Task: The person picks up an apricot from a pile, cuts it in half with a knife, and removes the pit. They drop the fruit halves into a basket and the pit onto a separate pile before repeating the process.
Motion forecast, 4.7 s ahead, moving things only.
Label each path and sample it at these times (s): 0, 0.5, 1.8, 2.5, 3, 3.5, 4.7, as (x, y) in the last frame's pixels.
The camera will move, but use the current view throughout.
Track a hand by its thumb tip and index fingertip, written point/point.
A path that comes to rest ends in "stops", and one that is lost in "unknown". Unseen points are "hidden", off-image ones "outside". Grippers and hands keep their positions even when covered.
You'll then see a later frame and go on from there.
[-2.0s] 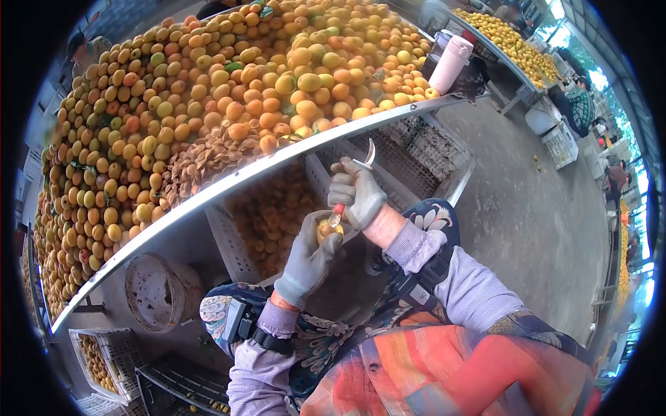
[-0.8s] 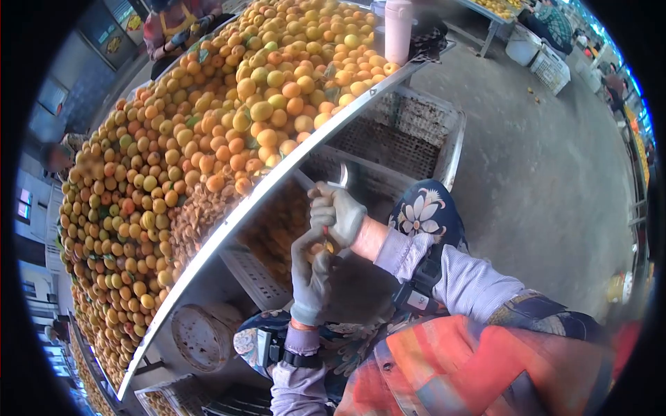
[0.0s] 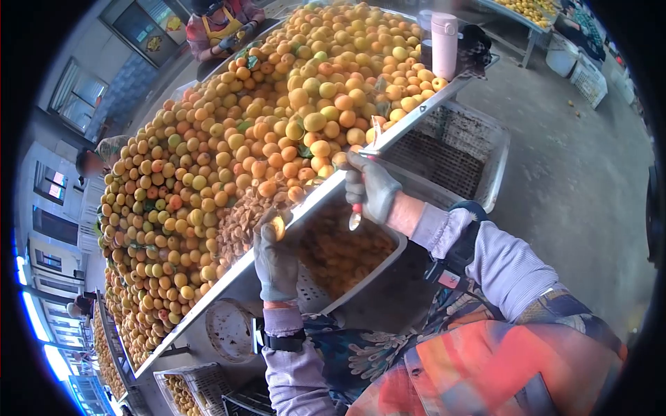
red-handled pitting knife: (363, 179) (370, 169) (374, 168) (374, 168) (344, 198) (346, 193) (348, 190)
apricot half: (277, 227) (242, 212) (237, 217) hidden hidden hidden hidden
orange apricot: hidden hidden hidden hidden (287, 212) (304, 231) (330, 238)
left hand: (265, 226)/(277, 214) (223, 193)/(242, 200) (237, 201)/(240, 203) (266, 187)/(262, 175) (296, 218)/(281, 205) (301, 242)/(301, 218) (328, 246)/(336, 223)
right hand: (350, 153)/(347, 163) (353, 147)/(351, 159) (358, 152)/(352, 167) (355, 157)/(354, 168) (332, 210)/(338, 218) (326, 204)/(330, 213) (340, 152)/(336, 163)

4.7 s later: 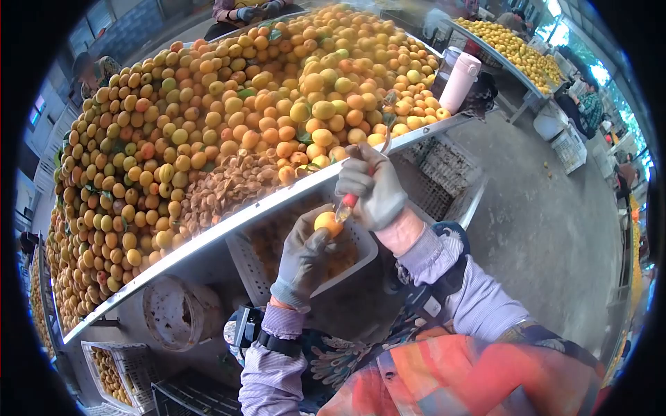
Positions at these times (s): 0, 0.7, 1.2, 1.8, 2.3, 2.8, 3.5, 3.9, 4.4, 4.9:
red-handled pitting knife: (360, 180) (350, 231) (350, 227) (347, 235) (337, 240) (337, 240) (332, 238) (329, 240) (329, 248) (350, 216)
orange apricot: (328, 225) (318, 219) (320, 219) (323, 222) (315, 222) (317, 225) (306, 225) (311, 226) stops
left hand: (329, 231)/(333, 212) (315, 226)/(319, 203) (316, 222)/(323, 204) (325, 231)/(327, 209) (315, 222)/(320, 205) (318, 224)/(322, 210) (313, 224)/(313, 211) (313, 220)/(319, 218) (309, 220)/(323, 223) (313, 223)/(312, 212)
right hand: (362, 140)/(358, 149) (341, 248)/(344, 245) (343, 244)/(341, 242) (336, 246)/(336, 246) (325, 246)/(322, 248) (322, 245)/(322, 248) (318, 249)/(316, 248) (315, 253)/(312, 251) (314, 265)/(319, 267) (326, 220)/(326, 213)

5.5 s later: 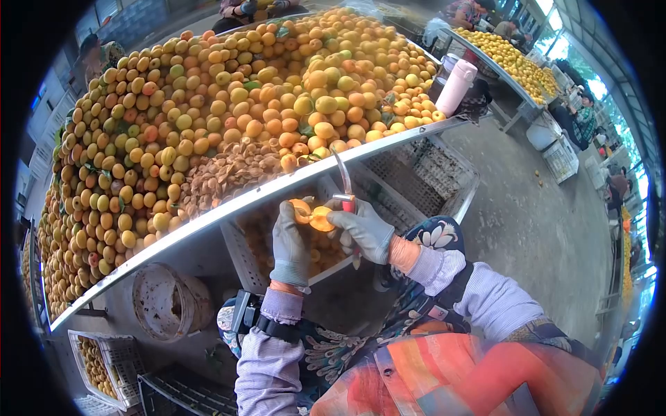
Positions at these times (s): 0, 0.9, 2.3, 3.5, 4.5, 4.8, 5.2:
red-handled pitting knife: (349, 208) (352, 156) (342, 169) (402, 148) (404, 146) (367, 170) (349, 197)
yellow apricot: hidden hidden hidden hidden (324, 96) (304, 167) (301, 194)
left hand: (286, 204)/(309, 200) (284, 211)/(312, 214) (315, 223)/(305, 216) (265, 172)/(261, 167) (330, 103)/(322, 94) (291, 159)/(302, 157) (284, 194)/(303, 184)
right hand: (330, 214)/(327, 209) (329, 143)/(316, 151) (320, 165)/(310, 174) (390, 136)/(382, 142) (392, 139)/(384, 147) (355, 175)/(350, 179) (332, 207)/(327, 206)

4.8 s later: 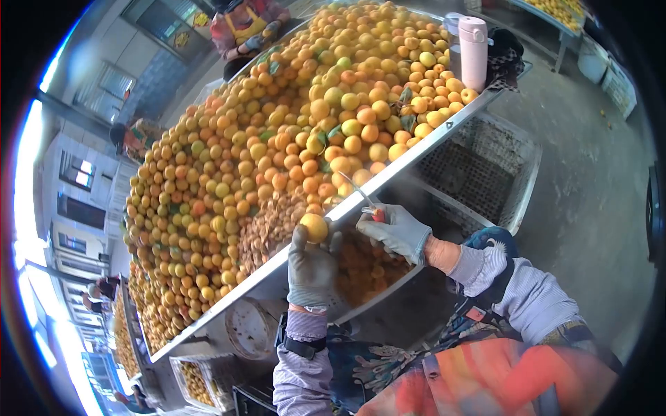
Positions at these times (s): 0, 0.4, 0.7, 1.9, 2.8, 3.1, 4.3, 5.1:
red-handled pitting knife: (376, 213) (363, 245) (361, 220) (376, 226) (378, 262) (384, 262) (382, 261) (378, 264)
yellow apricot: (313, 228) (318, 253) (325, 256) (343, 261) (336, 259) (339, 262) (344, 263) (345, 258)
left hand: (295, 228)/(311, 216) (301, 258)/(319, 241) (306, 259)/(326, 245) (323, 264)/(345, 243) (332, 273)/(338, 239) (336, 277)/(340, 238) (341, 264)/(347, 246) (345, 258)/(350, 242)
right hand: (361, 225)/(361, 227) (346, 260)/(347, 255) (338, 218)/(334, 223) (353, 219)/(348, 227) (368, 280)/(372, 274) (375, 277)/(380, 274) (370, 274)/(369, 264) (368, 284)/(376, 286)

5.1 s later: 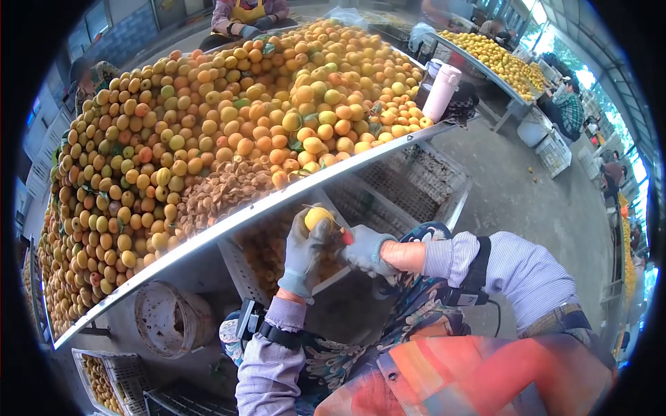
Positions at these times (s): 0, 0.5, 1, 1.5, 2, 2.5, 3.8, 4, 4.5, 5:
red-handled pitting knife: (344, 235) (336, 238) (333, 241) (327, 245) (337, 230) (402, 176) (447, 168) (447, 164) (438, 165) (427, 173)
yellow apricot: (318, 220) (314, 222) (315, 223) (312, 224) (293, 226) (295, 234) (354, 213) (393, 211) (411, 206) (405, 208)
left hand: (323, 217)/(322, 208) (327, 220)/(317, 211) (325, 221)/(318, 214) (318, 220)/(314, 218) (280, 215)/(294, 215) (283, 220)/(303, 226) (345, 202)/(359, 210) (382, 195)/(394, 206) (420, 198)/(410, 200) (424, 235)/(401, 202)
right hand: (333, 254)/(338, 259) (326, 248)/(326, 253) (321, 251)/(319, 249) (315, 251)/(311, 254) (326, 240)/(322, 239) (387, 160)/(380, 163) (439, 161)/(429, 159) (435, 155)/(424, 156) (423, 157)/(417, 159) (413, 166)/(408, 157)

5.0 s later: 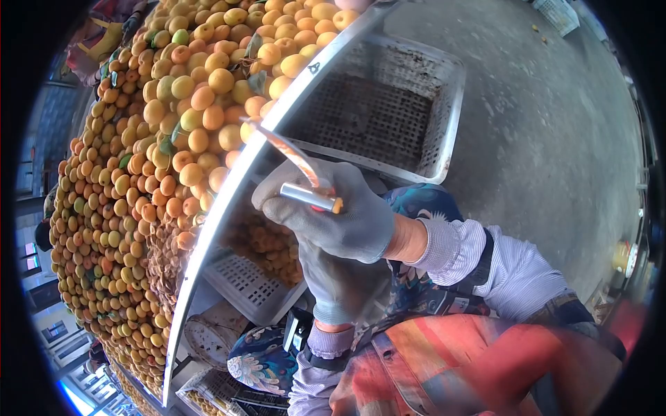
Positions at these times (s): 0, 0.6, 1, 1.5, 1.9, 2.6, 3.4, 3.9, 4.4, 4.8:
red-handled pitting knife: (317, 198) (310, 198) (336, 150) (361, 121) (384, 106) (367, 118) (359, 128) (357, 133) (354, 137) (369, 131)
yellow apricot: (319, 243) (315, 239) (313, 236) (320, 198) (270, 193) (132, 254) (120, 256) (112, 262) (110, 264) (247, 282)
left hand: (379, 246)/(324, 208) (367, 252)/(309, 216) (333, 237)/(307, 224) (297, 189)/(321, 171) (285, 184)/(290, 166) (144, 248)/(134, 240) (121, 247)/(116, 246) (114, 249)/(112, 250) (129, 255)/(116, 245) (246, 285)/(235, 269)
right hand: (272, 217)/(258, 195) (269, 202)/(261, 188) (307, 142)/(293, 145) (333, 98)/(327, 100) (362, 75)/(350, 78) (344, 90)/(328, 98) (336, 100)/(317, 111) (333, 105)/(312, 117) (329, 107)/(309, 120) (347, 101)/(324, 113)

